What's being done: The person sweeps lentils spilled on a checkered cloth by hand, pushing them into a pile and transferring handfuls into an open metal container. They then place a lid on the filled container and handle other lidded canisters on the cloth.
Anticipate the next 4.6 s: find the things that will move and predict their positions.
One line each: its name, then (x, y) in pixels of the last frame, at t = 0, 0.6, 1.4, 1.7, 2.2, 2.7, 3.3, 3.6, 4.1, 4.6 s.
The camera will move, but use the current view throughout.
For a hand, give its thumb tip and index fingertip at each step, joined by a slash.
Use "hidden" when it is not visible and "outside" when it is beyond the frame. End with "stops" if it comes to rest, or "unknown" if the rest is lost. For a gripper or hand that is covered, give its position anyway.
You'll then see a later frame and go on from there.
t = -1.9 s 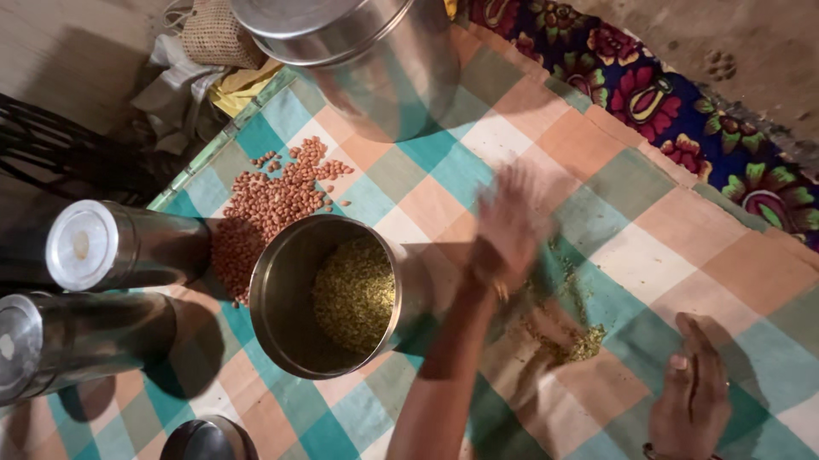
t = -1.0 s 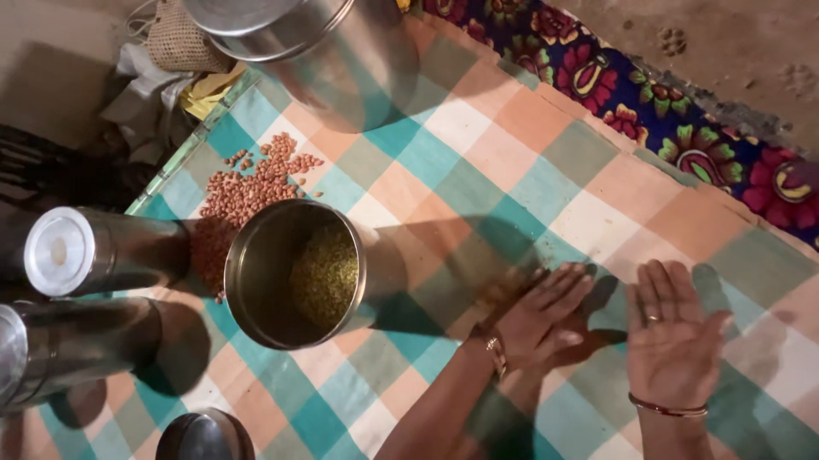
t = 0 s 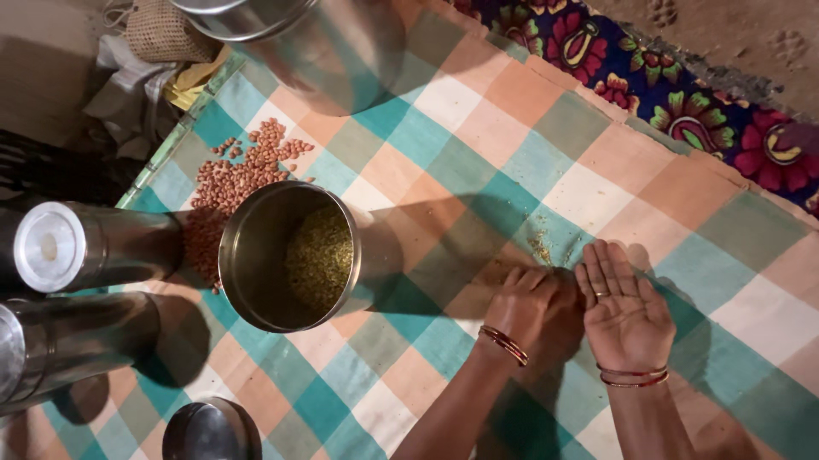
handful of yellow-green lentils: (541, 263) (549, 268) (542, 273) (540, 274) (452, 314) (451, 312) (460, 303) (461, 301) (460, 301) (455, 304)
left hand: (559, 299)/(561, 288) (598, 301)/(603, 288) (514, 261)/(552, 242) (469, 271)/(484, 251) (431, 289)/(440, 262) (436, 284)/(448, 258) (451, 272)/(469, 243) (449, 266)/(470, 238) (453, 265)/(475, 238) (447, 269)/(470, 241)
right hand: (645, 277)/(612, 244) (605, 281)/(590, 271) (531, 317)/(508, 287) (554, 297)/(567, 244) (500, 295)/(500, 269) (491, 245)/(500, 195) (595, 253)/(602, 227) (598, 257)/(594, 248) (536, 254)/(529, 242) (476, 298)/(460, 283)

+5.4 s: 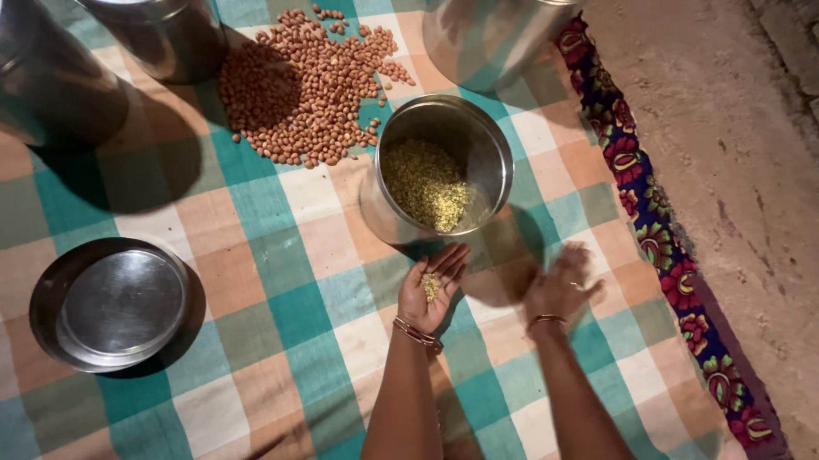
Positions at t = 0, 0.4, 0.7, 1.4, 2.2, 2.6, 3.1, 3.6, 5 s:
right hand: (538, 274)/(568, 242) (517, 292)/(532, 260) (509, 324)/(554, 304) (514, 306)/(506, 287) (494, 281)/(491, 273) (444, 288)/(439, 274) (525, 299)/(533, 277) (505, 322)/(532, 288) (582, 292)/(619, 273)

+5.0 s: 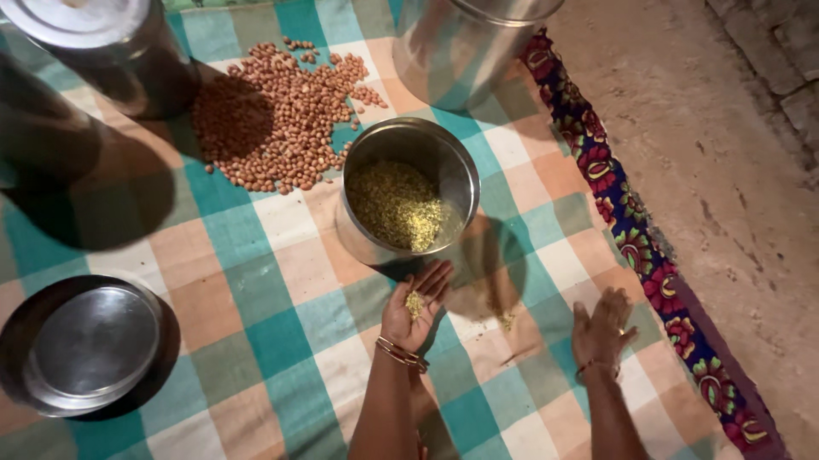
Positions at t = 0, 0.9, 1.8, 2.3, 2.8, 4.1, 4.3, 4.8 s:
handful of yellow-green lentils: (415, 303) (415, 308) (412, 307) (412, 306) (416, 306) (385, 323) (385, 323) (356, 330)
left hand: (410, 276)/(438, 263) (410, 279)/(441, 267) (408, 278)/(437, 266) (406, 276)/(435, 264) (410, 278)/(441, 265) (376, 293)/(402, 277) (377, 293)/(403, 277) (347, 301)/(371, 278)
right hand: (571, 301)/(605, 279) (507, 236)/(526, 194) (607, 257)/(632, 245) (640, 247)/(663, 242) (584, 266)/(625, 247) (461, 229)/(485, 198) (474, 249)/(502, 217) (480, 307)/(500, 268)

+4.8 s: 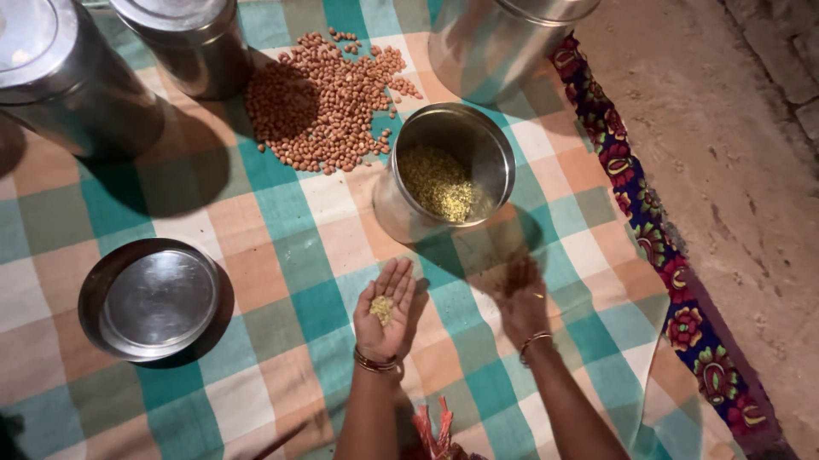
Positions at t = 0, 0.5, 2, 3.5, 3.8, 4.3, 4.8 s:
left hand: (374, 280)/(397, 261) (380, 277)/(403, 258) (380, 272)/(405, 253) (382, 270)/(406, 252) (386, 269)/(410, 250) (384, 269)/(408, 249) (373, 275)/(396, 253)
right hand: (496, 293)/(517, 257) (489, 311)/(532, 301) (483, 298)/(513, 280) (492, 317)/(484, 292) (494, 302)/(493, 299) (420, 290)/(421, 277) (424, 294)/(444, 260)

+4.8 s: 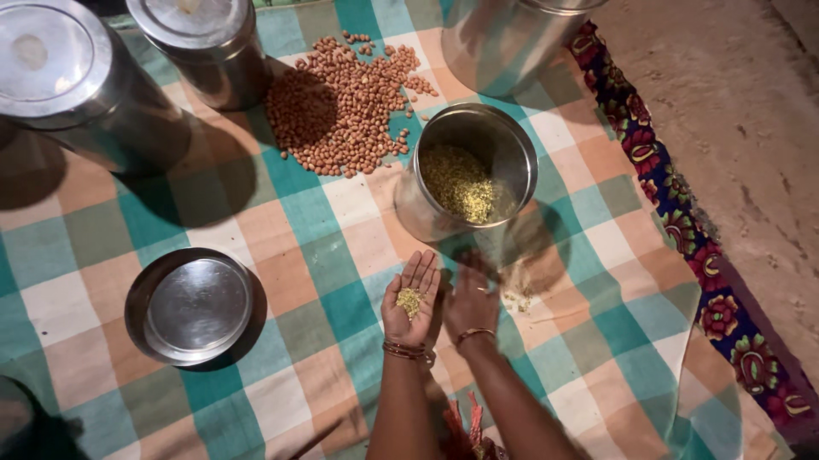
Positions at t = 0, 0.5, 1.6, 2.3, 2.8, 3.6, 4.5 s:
handful of yellow-green lentils: (408, 302) (382, 309) (386, 297) (385, 297) (390, 293) (393, 295) (384, 297)
left hand: (397, 273)/(418, 251) (364, 285)/(377, 258) (375, 271)/(396, 250) (374, 271)/(395, 249) (379, 266)/(400, 244) (382, 264)/(405, 242) (376, 270)/(397, 249)
right hand: (447, 290)/(466, 255) (417, 304)/(418, 273) (513, 277)/(544, 251) (512, 268)/(535, 244) (528, 305)/(522, 292) (434, 283)/(434, 278) (453, 263)/(481, 233)

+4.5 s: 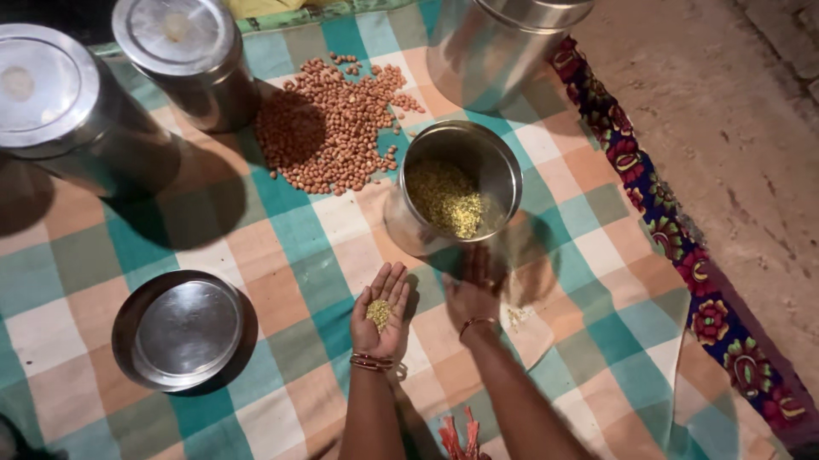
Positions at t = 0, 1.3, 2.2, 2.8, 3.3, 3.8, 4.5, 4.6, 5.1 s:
steel canister of lentils: (454, 187) (454, 187) (454, 187) (454, 187) (454, 187) (450, 200) (487, 271) (486, 278) (486, 278)
round steel lid: (178, 330) (178, 330) (178, 330) (178, 330) (178, 330) (178, 333) (381, 208) (517, 240) (620, 289)
handful of yellow-green lentils: (377, 313) (378, 309) (377, 235) hidden hidden hidden hidden hidden hidden
left hand: (368, 286)/(389, 264) (367, 280)/(388, 259) (353, 209)/(369, 175) (441, 86)/(468, 110) (455, 94)/(444, 88) (289, 245)/(254, 227) (350, 187)/(339, 164) (396, 180)/(388, 140) (448, 173)/(442, 150)
right hand: (446, 276)/(473, 245) (494, 305)/(507, 282) (509, 224)/(510, 217) (453, 136)/(456, 115) (454, 161)/(456, 138) (457, 242)/(451, 234) (499, 309)/(511, 265) (515, 302)/(539, 252) (542, 241)/(554, 210)

